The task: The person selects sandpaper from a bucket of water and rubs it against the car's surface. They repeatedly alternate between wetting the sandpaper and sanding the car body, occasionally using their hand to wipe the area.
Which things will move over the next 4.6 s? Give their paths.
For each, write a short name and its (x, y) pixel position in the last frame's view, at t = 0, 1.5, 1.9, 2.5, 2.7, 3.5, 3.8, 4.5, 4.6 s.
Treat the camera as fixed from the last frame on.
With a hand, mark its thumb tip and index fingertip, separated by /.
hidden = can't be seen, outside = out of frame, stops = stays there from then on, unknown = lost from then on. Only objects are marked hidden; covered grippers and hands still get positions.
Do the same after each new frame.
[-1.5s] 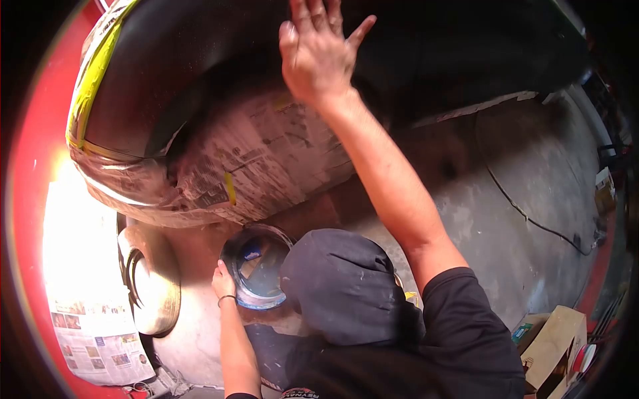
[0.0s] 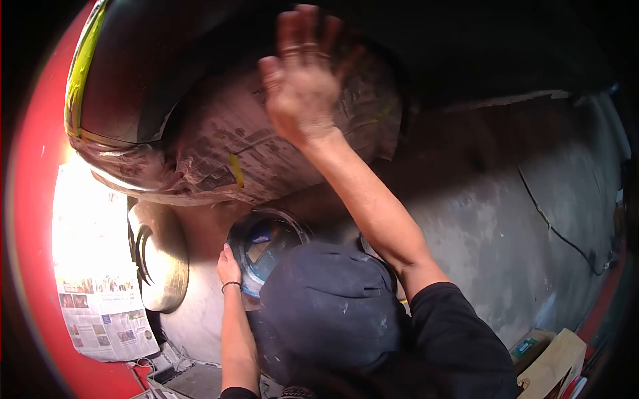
small grey sandpaper piece: hidden (185, 57) (160, 84) (103, 137) (153, 46) (237, 196) (159, 16) outside outside
left hand: (225, 243)/(229, 251) (223, 244)/(225, 247) (222, 245)/(226, 248) (221, 247)/(225, 247) (225, 246)/(223, 244) (225, 225)/(235, 182) (188, 22)/(146, 14) (362, 3)/outside (369, 2)/outside
right hand: (266, 64)/(288, 18) (221, 81)/(177, 91) (197, 101)/(161, 114) (130, 152)/(109, 147) (181, 89)/(146, 70) (225, 232)/(232, 213) (316, 184)/(313, 159) (383, 199)/(358, 184) (384, 207)/(358, 194)

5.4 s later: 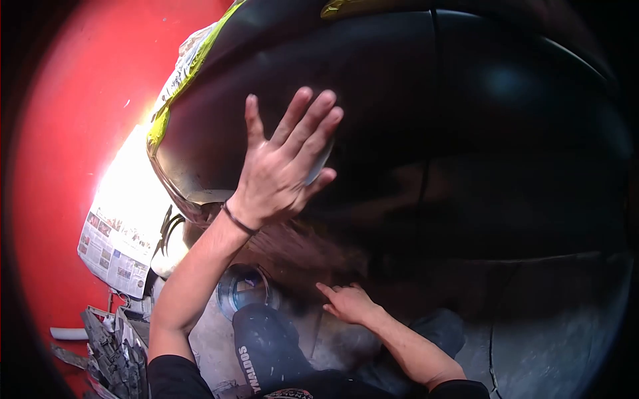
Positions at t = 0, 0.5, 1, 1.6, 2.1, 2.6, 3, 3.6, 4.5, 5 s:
small grey sandpaper piece: (318, 158) (431, 80) (290, 125) (211, 167) (307, 168) (326, 158) (344, 154) hidden hidden (317, 202)
left hand: (340, 162)/(342, 102) (445, 102)/(431, 33) (280, 110)/(248, 75) (224, 156)/(198, 143) (319, 174)/(329, 127) (336, 162)/(376, 129) (358, 158)/(397, 122) (393, 123)/(411, 66) (288, 175)/(260, 138) (325, 211)/(309, 172)
right hand: (329, 308)/(322, 285) (349, 311)/(343, 292) (341, 316)/(335, 299) (350, 313)/(345, 296) (342, 314)/(337, 297) (338, 315)/(334, 297) (342, 318)/(339, 301) (344, 319)/(341, 303) (350, 321)/(346, 304) (347, 323)/(342, 308)

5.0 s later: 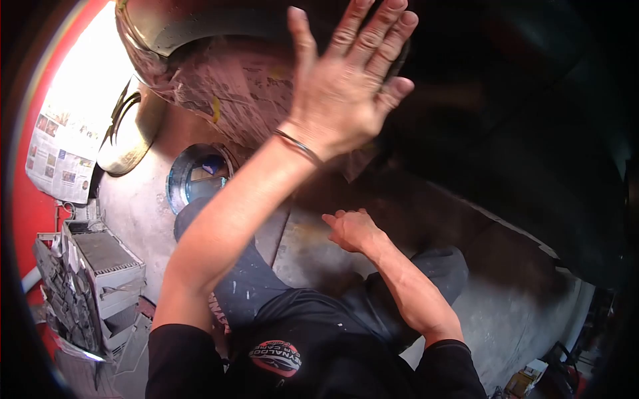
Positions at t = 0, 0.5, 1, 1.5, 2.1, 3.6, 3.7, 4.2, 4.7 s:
small grey sandpaper piece: (392, 58) (334, 25) (371, 34) (440, 1) hidden (159, 37) (153, 39) (147, 41) hidden
left hand: (400, 76)/(403, 13) (348, 66)/(351, 8) (391, 54)/outside (457, 18)/outside (370, 74)/(307, 31) (158, 22)/(145, 39) (147, 26)/(144, 42) (151, 31)/(135, 40) (288, 32)/outside

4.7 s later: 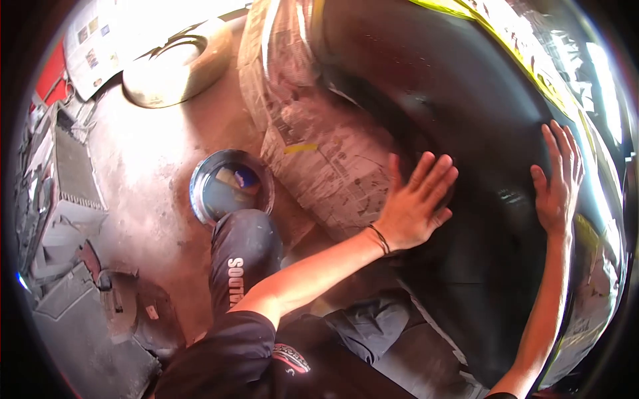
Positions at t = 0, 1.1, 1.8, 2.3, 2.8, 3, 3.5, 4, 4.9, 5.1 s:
small grey sandpaper piece: hidden (434, 67) (417, 54) (405, 46) (372, 10) (374, 12) (358, 11) (355, 23) (348, 47) (410, 125)
left hand: (441, 199)/(447, 157) (452, 72)/(448, 33) (504, 216)/(537, 190) (421, 52)/(410, 14) (389, 14)/outside (390, 14)/outside (375, 16)/outside (418, 38)/(403, 4) (362, 51)/(342, 20) (429, 148)/(420, 95)
right hand: (533, 163)/(546, 127) (540, 170)/(555, 129) (554, 176)/(563, 131) (541, 168)/(556, 126) (542, 163)/(556, 126) (543, 161)/(556, 126) (542, 159)/(555, 126) stops

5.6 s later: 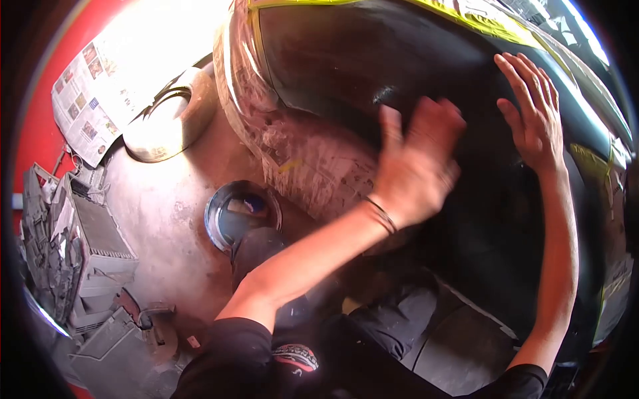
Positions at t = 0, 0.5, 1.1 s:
small grey sandpaper piece: (412, 152) (460, 189) (419, 159)
left hand: (455, 167)/(458, 119) (448, 205)/(467, 167) (424, 163)/(435, 122)
right hand: (499, 97)/(500, 57) (510, 145)/(516, 110) (332, 255)/(329, 237)

